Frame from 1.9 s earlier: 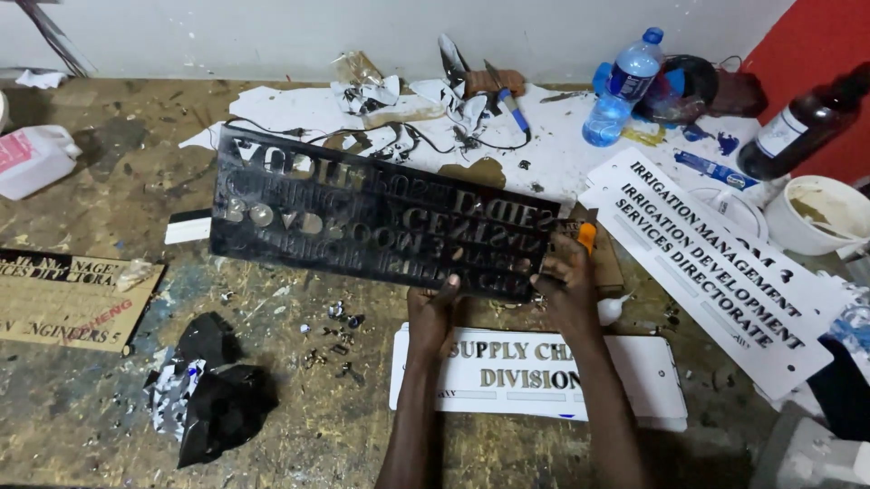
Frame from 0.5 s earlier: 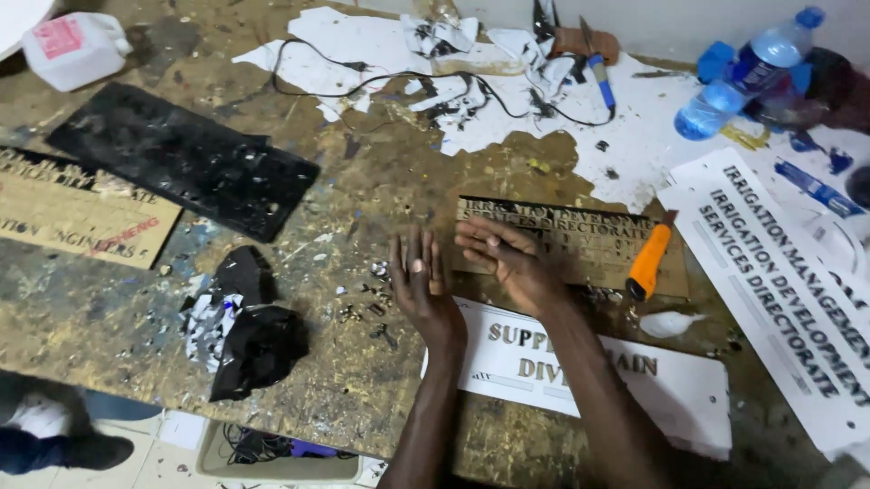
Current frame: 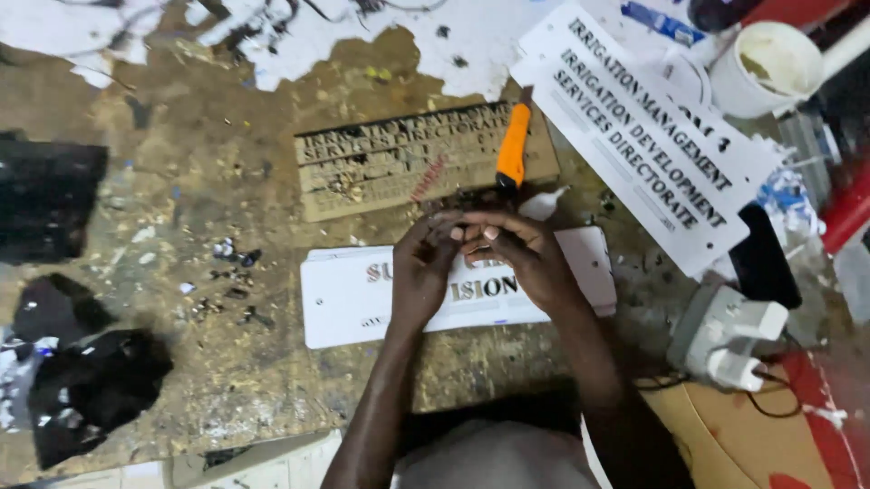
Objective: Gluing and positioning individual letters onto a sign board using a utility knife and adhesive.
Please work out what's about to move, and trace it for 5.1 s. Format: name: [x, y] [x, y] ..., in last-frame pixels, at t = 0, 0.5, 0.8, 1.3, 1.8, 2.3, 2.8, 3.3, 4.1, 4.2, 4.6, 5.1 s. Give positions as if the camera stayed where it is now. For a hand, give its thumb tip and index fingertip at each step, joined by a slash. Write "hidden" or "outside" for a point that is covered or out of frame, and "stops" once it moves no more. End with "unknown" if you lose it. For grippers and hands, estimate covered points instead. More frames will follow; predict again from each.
orange utility knife: [513, 147] [513, 147] [513, 147] [513, 147] [526, 144] [567, 220] [592, 267] [583, 322] [582, 337] [582, 338] [580, 339] [588, 343]
white Supply Chain Division sign: [455, 288] [455, 288] [474, 245] [476, 288] stops
small white glue bottle: [540, 206] [540, 206] [565, 182] [561, 207] stops
left hand: [456, 232]/[459, 209] [475, 232]/[480, 226] [496, 247]/[507, 241] [537, 195]/[520, 187] [528, 172]/[515, 177] [537, 279]/[536, 268] [527, 274]/[529, 258] [530, 285]/[531, 270] [531, 287]/[533, 268] [533, 287]/[533, 268] [533, 297]/[545, 272] [527, 298]/[544, 273]
right hand: [483, 230]/[465, 214] [570, 233]/[565, 224] [569, 205]/[614, 170] [593, 213]/[592, 180] [637, 197]/[660, 187] [558, 269]/[580, 228] [589, 299]/[596, 272] [574, 325]/[569, 286] [569, 331]/[566, 288] [569, 332]/[565, 288] [563, 338]/[561, 295] [578, 335]/[568, 291]

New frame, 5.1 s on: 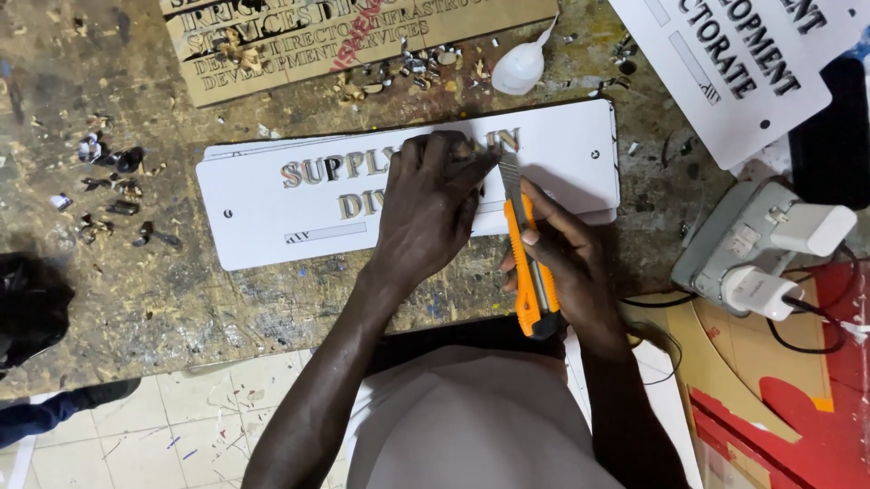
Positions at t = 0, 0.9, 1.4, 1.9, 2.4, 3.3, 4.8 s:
orange utility knife: [526, 254] [520, 254] [519, 251] [525, 254] [536, 237] [546, 213] [577, 189]
left hand: [473, 196]/[495, 163] [464, 186]/[481, 152] [463, 187]/[484, 154] [463, 193]/[493, 162] [467, 171]/[501, 141] [450, 94]/[456, 69] [505, 168]/[499, 139]
right hand: [527, 241]/[524, 185] [519, 243]/[521, 185] [521, 243]/[521, 186] [529, 239]/[524, 184] [539, 220]/[530, 166] [543, 193]/[542, 130] [550, 170]/[551, 147]

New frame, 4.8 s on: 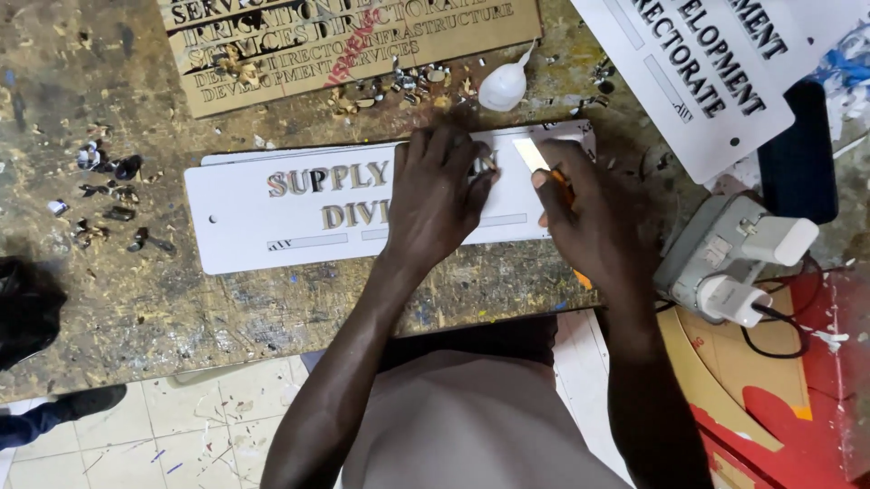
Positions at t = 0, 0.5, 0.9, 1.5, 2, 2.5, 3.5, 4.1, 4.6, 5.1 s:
orange utility knife: [559, 201] [542, 216] [539, 215] [539, 215] [541, 218] [551, 223] [545, 225] [541, 226] [550, 226] [542, 220]
left hand: [491, 180]/[486, 153] [488, 178]/[483, 156] [487, 177]/[483, 155] [486, 178]/[483, 155] [485, 182]/[495, 165] [482, 176]/[490, 155] [485, 170]/[483, 172] [488, 168]/[486, 166] [482, 161]/[500, 123] [479, 157]/[495, 140]
right hand: [533, 182]/[535, 161] [530, 184]/[521, 146] [528, 184]/[517, 143] [526, 183]/[515, 147] [531, 185]/[514, 146] [538, 183]/[523, 146] [530, 188]/[518, 153] [530, 195]/[513, 166] [526, 196]/[509, 159] [519, 188]/[503, 148]

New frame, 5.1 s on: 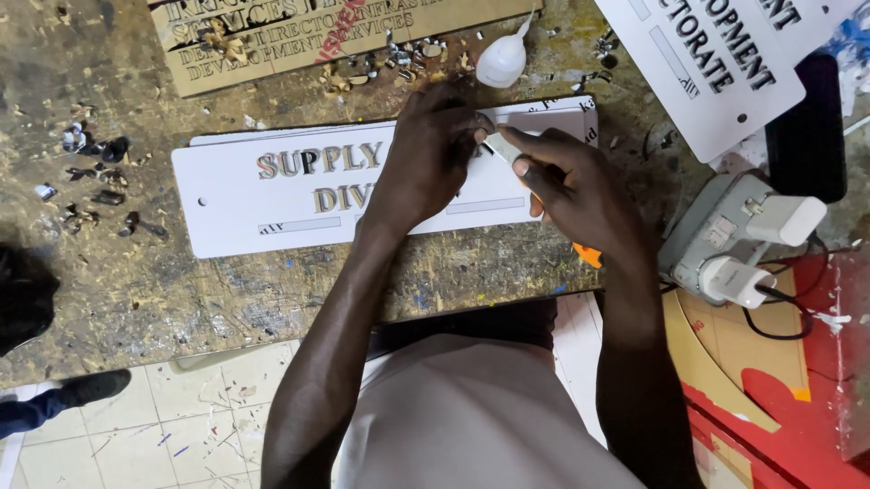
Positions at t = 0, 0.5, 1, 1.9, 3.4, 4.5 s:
orange utility knife: [542, 200] [546, 198] [545, 198] [550, 200] [529, 243] [531, 231]
left hand: [477, 135]/[494, 117] [459, 128]/[465, 133] [468, 151]/[474, 147] [419, 63]/[407, 48] [475, 155]/[478, 139] [477, 147]/[476, 138]
right hand: [518, 167]/[502, 126] [523, 165]/[506, 123] [529, 164]/[515, 124] [528, 161]/[516, 118] [528, 184]/[531, 141] [520, 181]/[521, 140]

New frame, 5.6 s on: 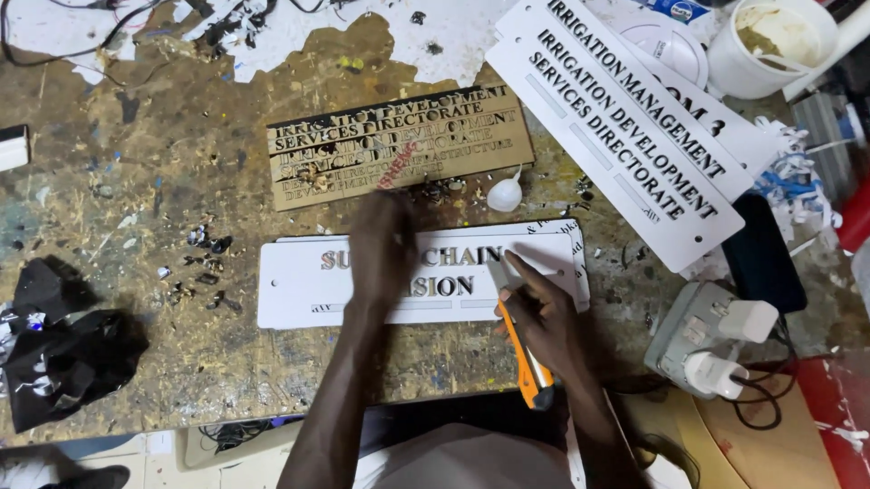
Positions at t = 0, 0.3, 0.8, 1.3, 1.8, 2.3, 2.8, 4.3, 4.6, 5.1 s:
orange utility knife: [521, 340] [516, 345] [514, 344] [516, 342] [516, 340] [518, 339] [518, 342] [482, 351] stops
left hand: [415, 215]/[415, 221] [454, 272]/[467, 261] [452, 277]/[466, 263] [457, 284]/[471, 271] [455, 283]/[471, 272] [454, 276]/[465, 262] [453, 281]/[465, 266] [455, 286]/[470, 264] stops
right hand: [506, 295]/[509, 256] [499, 295]/[496, 267] [494, 297]/[493, 267] [495, 294]/[492, 267] [493, 292]/[491, 264] [496, 292]/[494, 266] [496, 295]/[492, 266] [480, 313]/[491, 281] stops

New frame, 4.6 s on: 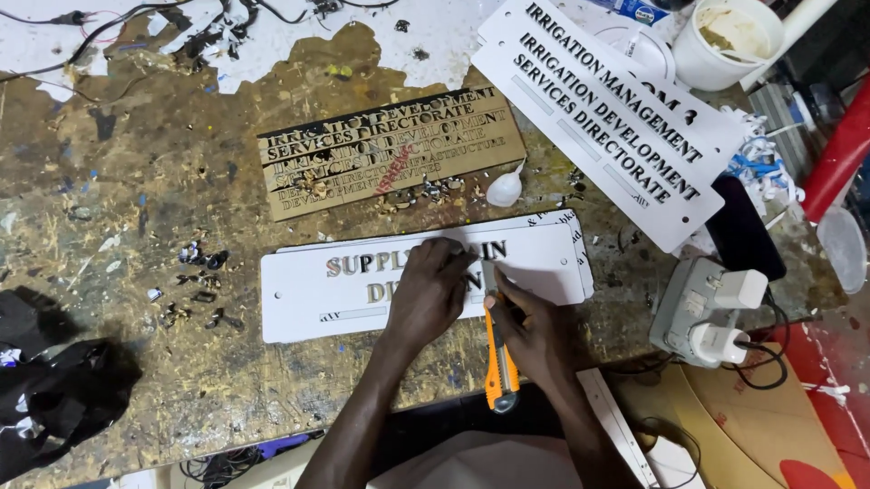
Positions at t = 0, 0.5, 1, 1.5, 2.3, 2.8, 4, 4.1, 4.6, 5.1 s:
orange utility knife: [498, 344] [497, 345] [499, 343] [504, 341] [509, 344] [505, 337] [512, 331] [512, 330] [518, 329] [527, 339]
right hand: [491, 306]/[494, 277] [492, 307]/[494, 278] [491, 298]/[492, 266] [495, 298]/[494, 266] [497, 295]/[497, 265] [492, 297]/[491, 263] [494, 288]/[491, 256] [493, 287]/[492, 255] [492, 294]/[490, 254] [500, 311]/[491, 266]

